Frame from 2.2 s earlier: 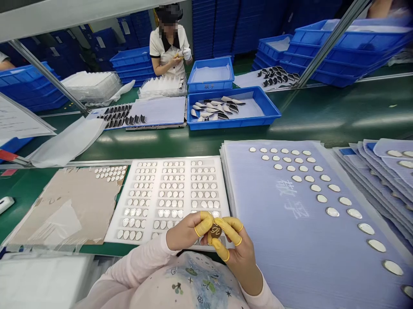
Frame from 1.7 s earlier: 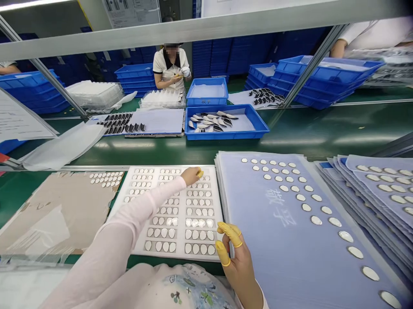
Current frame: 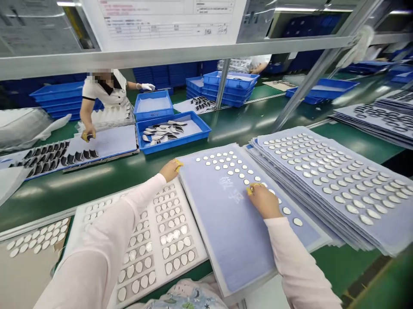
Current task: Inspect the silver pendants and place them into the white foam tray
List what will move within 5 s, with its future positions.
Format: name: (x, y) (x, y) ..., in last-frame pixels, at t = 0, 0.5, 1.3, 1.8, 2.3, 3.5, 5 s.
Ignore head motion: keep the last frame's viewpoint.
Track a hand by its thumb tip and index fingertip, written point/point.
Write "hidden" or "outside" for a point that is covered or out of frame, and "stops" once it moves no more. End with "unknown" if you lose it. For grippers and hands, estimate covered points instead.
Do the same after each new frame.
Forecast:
oval silver pendant: (250, 191) (253, 190) (256, 191) (199, 254) (149, 263) (143, 256) (143, 263)
left hand: (177, 168)/(184, 166) (209, 170)/(209, 165) (203, 206)/(210, 198) (204, 253)/(205, 248) (171, 278)/(171, 260) (164, 264)/(165, 248) (165, 280)/(167, 258)
right hand: (249, 190)/(249, 189) (252, 189)/(251, 187) (254, 191)/(253, 193) (209, 257)/(205, 261) (174, 270)/(168, 274) (172, 256)/(165, 254) (169, 263)/(160, 267)

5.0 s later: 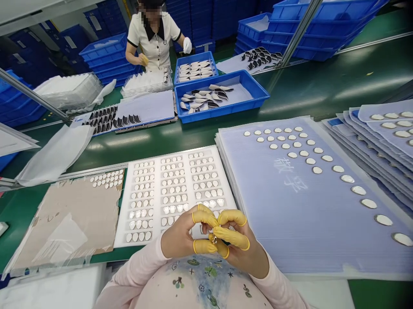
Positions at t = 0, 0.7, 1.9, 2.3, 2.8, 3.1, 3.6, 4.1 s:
oval silver pendant: (213, 237) (218, 235) (226, 227) (222, 228) (222, 232) (219, 232) (209, 221) (198, 213)
left hand: (219, 250)/(218, 230) (220, 241)/(223, 224) (219, 232)/(219, 235) (222, 236)/(217, 236) (218, 242)/(218, 240) (216, 242)/(218, 240) (206, 228)/(206, 229) (194, 218)/(195, 221)
right hand: (216, 232)/(212, 236) (220, 247)/(216, 233) (231, 235)/(216, 218) (225, 240)/(213, 220) (226, 242)/(207, 223) unknown

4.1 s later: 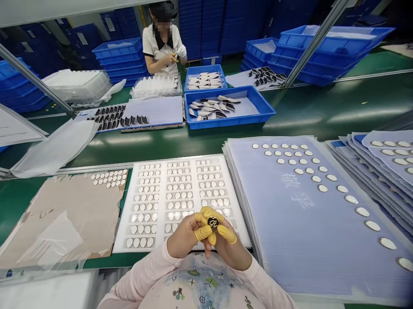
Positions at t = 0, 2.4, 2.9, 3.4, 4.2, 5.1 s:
oval silver pendant: (213, 223) (103, 186) hidden hidden hidden hidden
oval silver pendant: (323, 189) (323, 189) (323, 189) (326, 189) (269, 224) (228, 239)
left hand: (210, 228)/(208, 231) (107, 185)/(104, 183) (149, 165)/(151, 162) (232, 215)/(242, 216) (238, 235)/(248, 224) (230, 253)/(232, 234)
right hand: (216, 223)/(202, 217) (202, 207)/(195, 212) (237, 251)/(229, 246) (327, 193)/(323, 192) (272, 228)/(272, 237) (229, 247)/(232, 254)

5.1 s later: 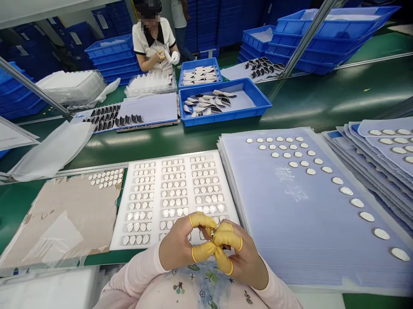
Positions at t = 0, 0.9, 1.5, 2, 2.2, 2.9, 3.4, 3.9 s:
oval silver pendant: (212, 234) (208, 234) (214, 236) (219, 231) (219, 232) (217, 232) (219, 226) (223, 224)
left hand: (215, 247)/(216, 229) (212, 243)/(212, 236) (216, 242)/(225, 221) (208, 227)/(213, 224) (215, 240)/(213, 234) (214, 240)/(214, 227) (213, 224)/(210, 226) (213, 222)/(212, 227)
right hand: (215, 241)/(215, 248) (213, 241)/(210, 246) (213, 239)/(209, 227) (215, 235)/(215, 221) (214, 235)/(215, 223) (216, 239)/(218, 233) (215, 235)/(220, 234) (219, 234)/(219, 223)

